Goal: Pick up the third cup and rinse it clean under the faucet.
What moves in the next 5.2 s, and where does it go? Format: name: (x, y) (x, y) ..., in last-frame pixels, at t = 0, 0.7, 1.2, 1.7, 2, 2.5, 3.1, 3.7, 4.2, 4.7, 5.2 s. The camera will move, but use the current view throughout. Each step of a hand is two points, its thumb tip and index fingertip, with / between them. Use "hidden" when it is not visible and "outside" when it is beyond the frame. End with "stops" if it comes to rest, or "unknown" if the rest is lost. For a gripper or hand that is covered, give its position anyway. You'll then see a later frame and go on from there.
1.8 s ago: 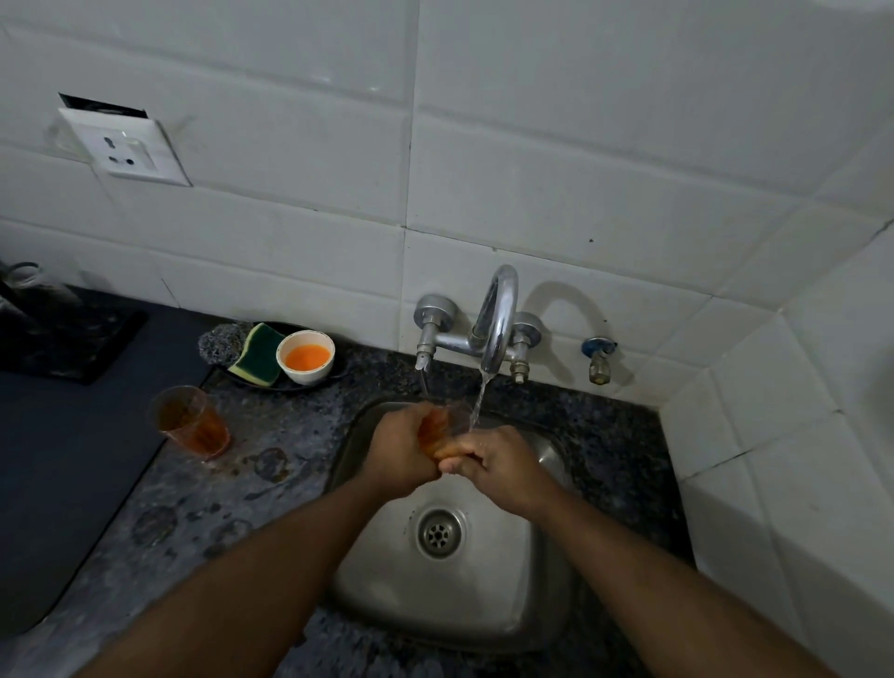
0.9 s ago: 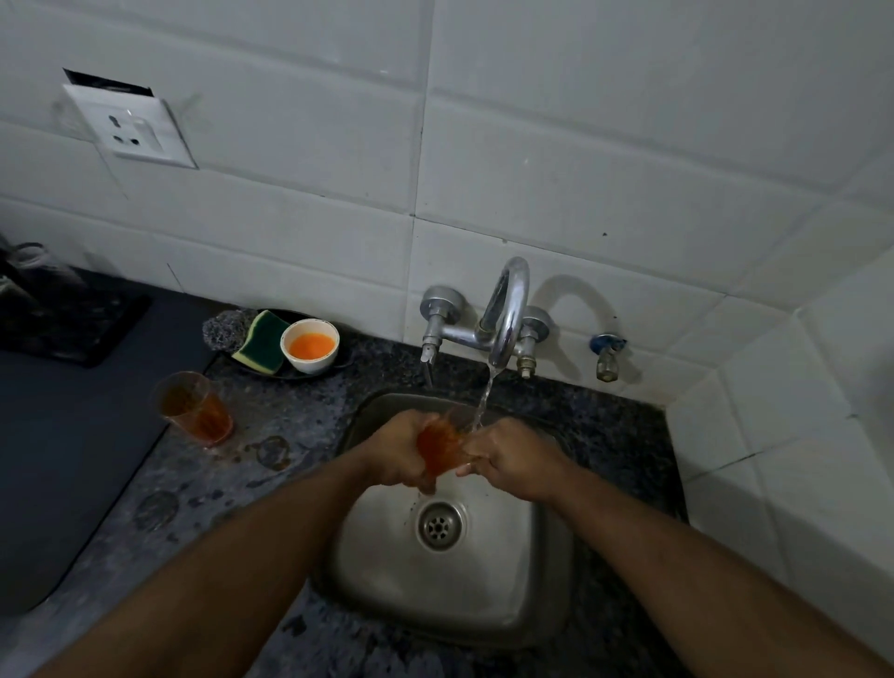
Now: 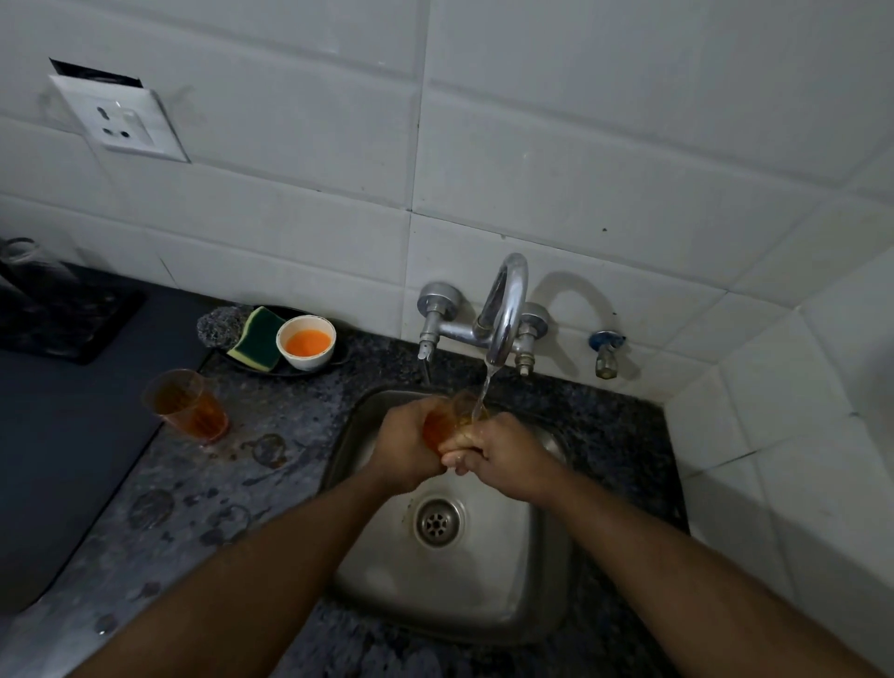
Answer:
clear ribbed glass cup: (453, 422) (451, 425) (445, 452) (445, 446) (435, 447) (451, 446) (422, 475) (431, 434) (450, 422) (445, 431) (440, 442)
left hand: (456, 460)/(457, 427) (460, 457)/(456, 427) (407, 503)/(440, 472) (448, 455)/(446, 447) (442, 456)/(444, 447) (453, 504)/(466, 453) (428, 445)/(428, 473) (416, 408)/(437, 434) (434, 397)/(456, 415) (437, 393)/(461, 422) (436, 408)/(446, 431)
right hand: (447, 458)/(445, 458) (445, 458)/(441, 456) (452, 460)/(446, 457) (453, 473)/(437, 468) (437, 451)/(424, 445) (447, 461)/(474, 412) (451, 451)/(430, 453) (435, 454)/(432, 443) (425, 446)/(425, 448) (448, 446)/(460, 433) (440, 479)/(429, 463)

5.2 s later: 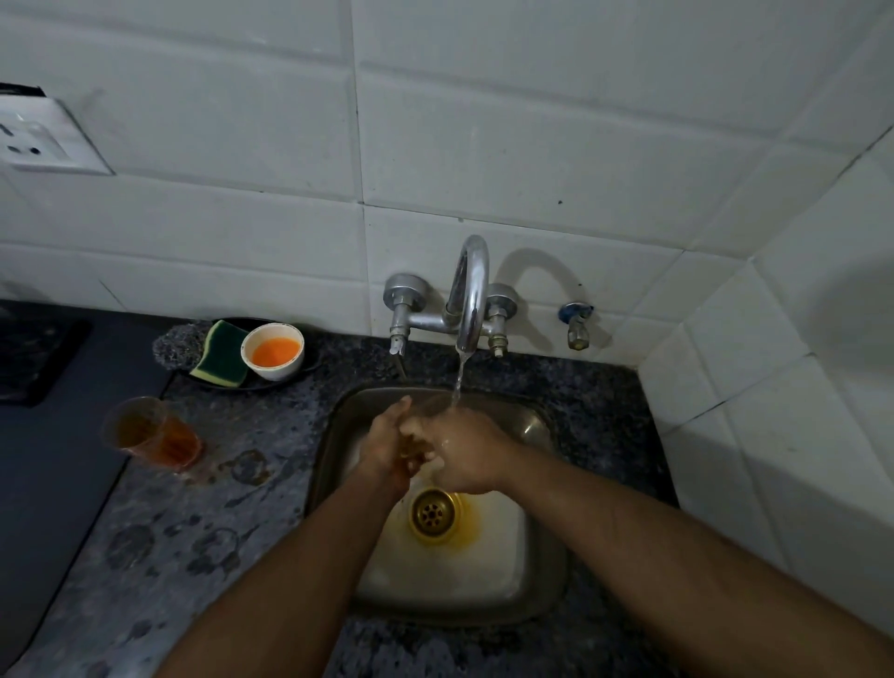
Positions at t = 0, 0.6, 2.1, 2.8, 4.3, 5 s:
clear ribbed glass cup: (423, 435) (419, 441) (422, 454) (437, 436) (444, 438) (449, 456)
left hand: (415, 401)/(428, 422) (412, 396)/(434, 423) (421, 412)/(438, 444) (436, 399)/(445, 427) (433, 428)/(468, 447) (430, 402)/(458, 417)
right hand: (427, 471)/(414, 457) (420, 462)/(418, 454) (430, 465)/(428, 448) (426, 446)/(420, 436) (429, 457)/(453, 400) (445, 477)/(442, 424)

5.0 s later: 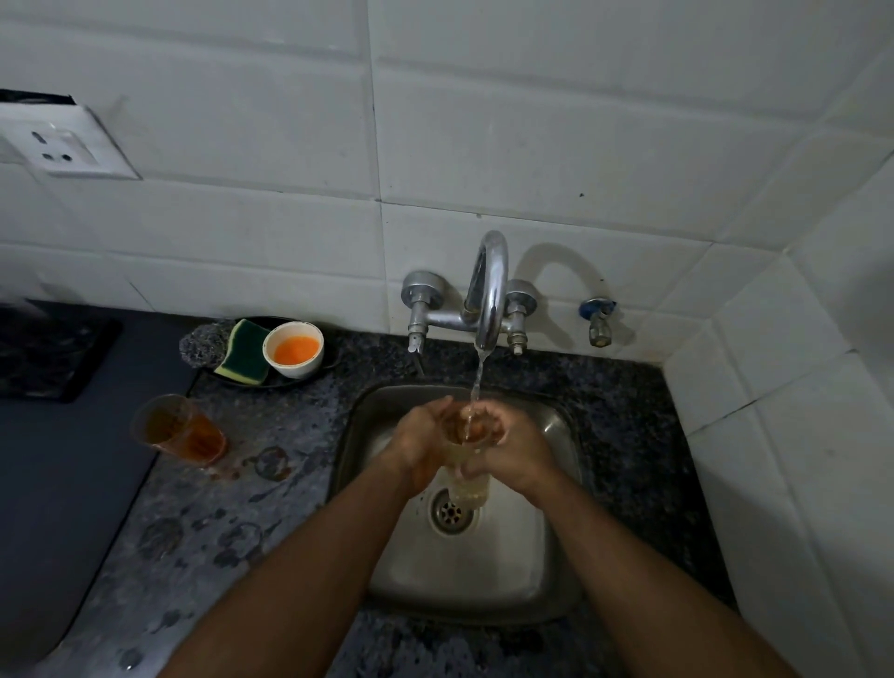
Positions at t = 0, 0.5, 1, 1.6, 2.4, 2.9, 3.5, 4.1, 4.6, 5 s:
clear ribbed glass cup: (468, 454) (469, 466) (442, 418) (457, 443) (418, 421) (432, 413) (449, 437) (453, 436) (459, 439) (473, 470)
left hand: (448, 400)/(477, 414) (447, 423)/(466, 436) (432, 398)/(457, 412) (449, 425)/(463, 438) (458, 410)/(450, 417) (463, 396)/(453, 404) (463, 398)/(453, 410) (468, 409)/(457, 418) (469, 392)/(457, 408) (457, 388)/(475, 416)
right hand: (464, 475)/(461, 422) (462, 434)/(445, 449) (436, 415)/(440, 396) (469, 422)/(457, 429) (460, 420)/(455, 433) (457, 428)/(470, 428) (478, 424)/(459, 442) (462, 426)/(465, 462) (466, 408)/(457, 455) (476, 409)/(456, 453)

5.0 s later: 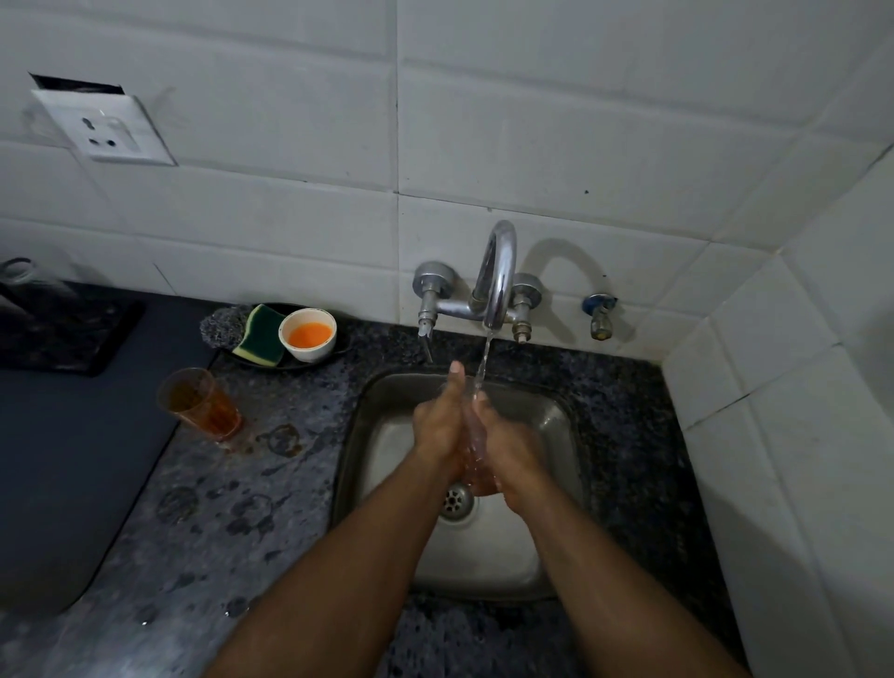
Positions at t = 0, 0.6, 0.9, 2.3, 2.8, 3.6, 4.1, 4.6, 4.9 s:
clear ribbed glass cup: (476, 447) (476, 437) (473, 430) (463, 415) (464, 411) (475, 400) (474, 400) (468, 405) (469, 425)
metal faucet handle: (426, 341) (426, 341) (426, 341) (426, 341) (426, 341) (426, 336) (429, 312) stops
left hand: (464, 369)/(480, 398) (442, 387)/(480, 402) (437, 398)/(473, 409) unknown
right hand: (481, 388)/(461, 431) (473, 365)/(450, 414) (500, 368)/(457, 412) (461, 407)/(450, 410) (461, 425)/(471, 388) (450, 433)/(477, 387) (450, 432)/(477, 386) (453, 437)/(473, 389) (459, 451)/(476, 415)

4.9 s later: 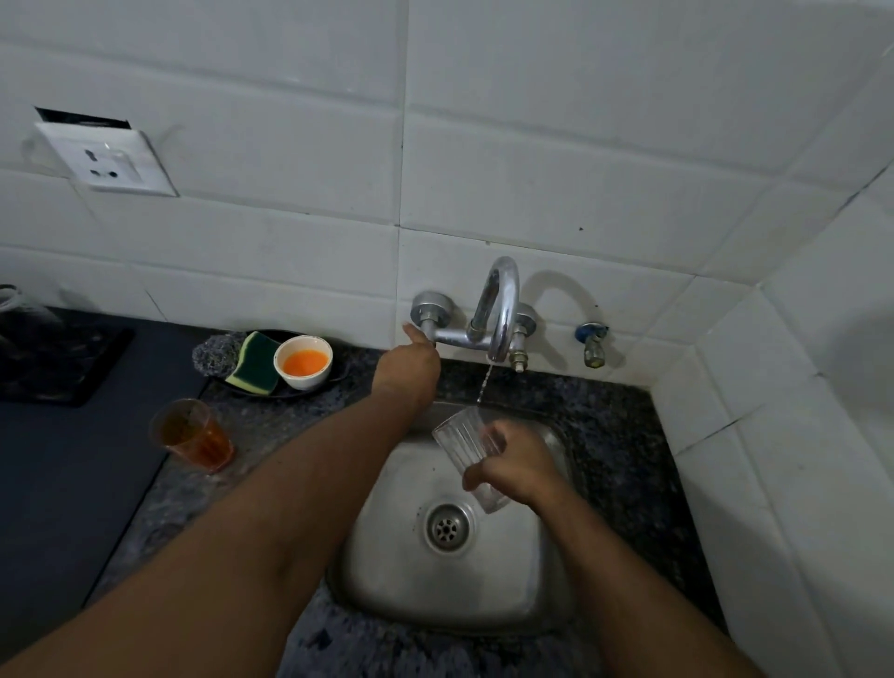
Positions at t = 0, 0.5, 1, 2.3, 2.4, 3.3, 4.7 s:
clear ribbed glass cup: (471, 456) (475, 444) (470, 440) (451, 457) (451, 458) (418, 489) (15, 360)
metal faucet handle: (426, 340) (426, 341) (426, 341) (423, 369) stops
left hand: (412, 365)/(404, 317) (414, 373)/(407, 317) (412, 374)/(409, 317) (355, 471)/(358, 445) (355, 468)/(358, 443) (352, 486)/(351, 480) (29, 466)/outside
right hand: (461, 484)/(477, 446) (474, 468)/(497, 430) (468, 453)/(482, 422) (439, 468)/(464, 432) (437, 467)/(464, 431) (408, 511)/(429, 474) outside

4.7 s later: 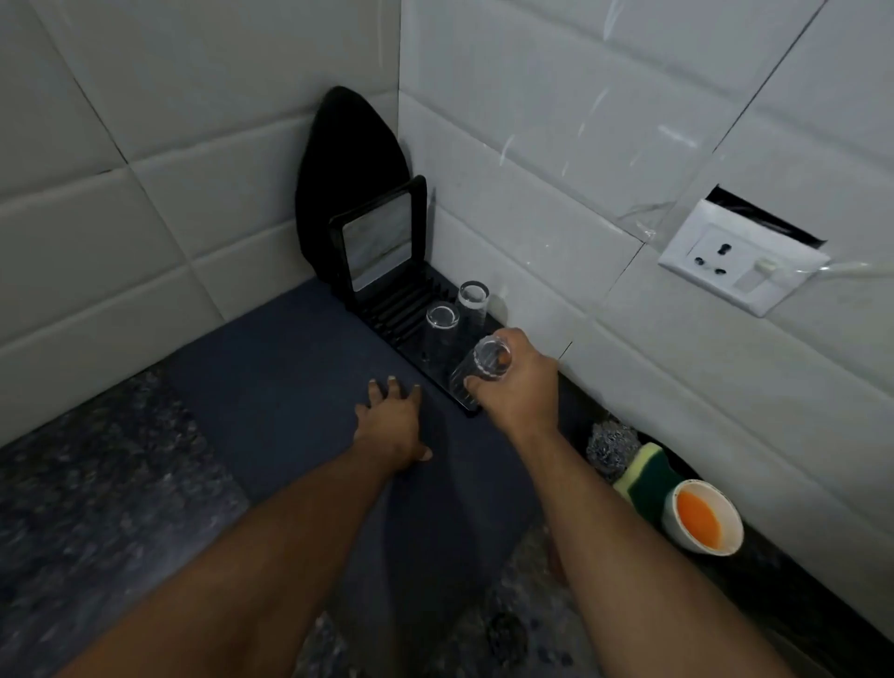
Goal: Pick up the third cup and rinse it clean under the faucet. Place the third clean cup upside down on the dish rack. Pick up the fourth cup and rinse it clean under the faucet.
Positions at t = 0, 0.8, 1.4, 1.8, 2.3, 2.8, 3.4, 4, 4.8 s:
clear ribbed glass cup: (479, 370) (467, 355) (466, 358) (477, 356) stops
orange-stained glass cup: (566, 549) (566, 549) (566, 549) (566, 549) (566, 549) (566, 549) (584, 545) outside outside
left hand: (425, 455)/(411, 382) (420, 456)/(411, 381) (421, 455)/(410, 382) (422, 453)/(412, 383) (421, 453)/(411, 383) (436, 456)/(427, 435) (540, 660)/(522, 559) outside/(640, 657) outside
right hand: (466, 382)/(489, 345) (456, 359)/(470, 329) (446, 372)/(478, 315) (467, 367)/(485, 324) (461, 367)/(481, 323) (491, 417)/(512, 368) (586, 606)/(625, 525) outside outside

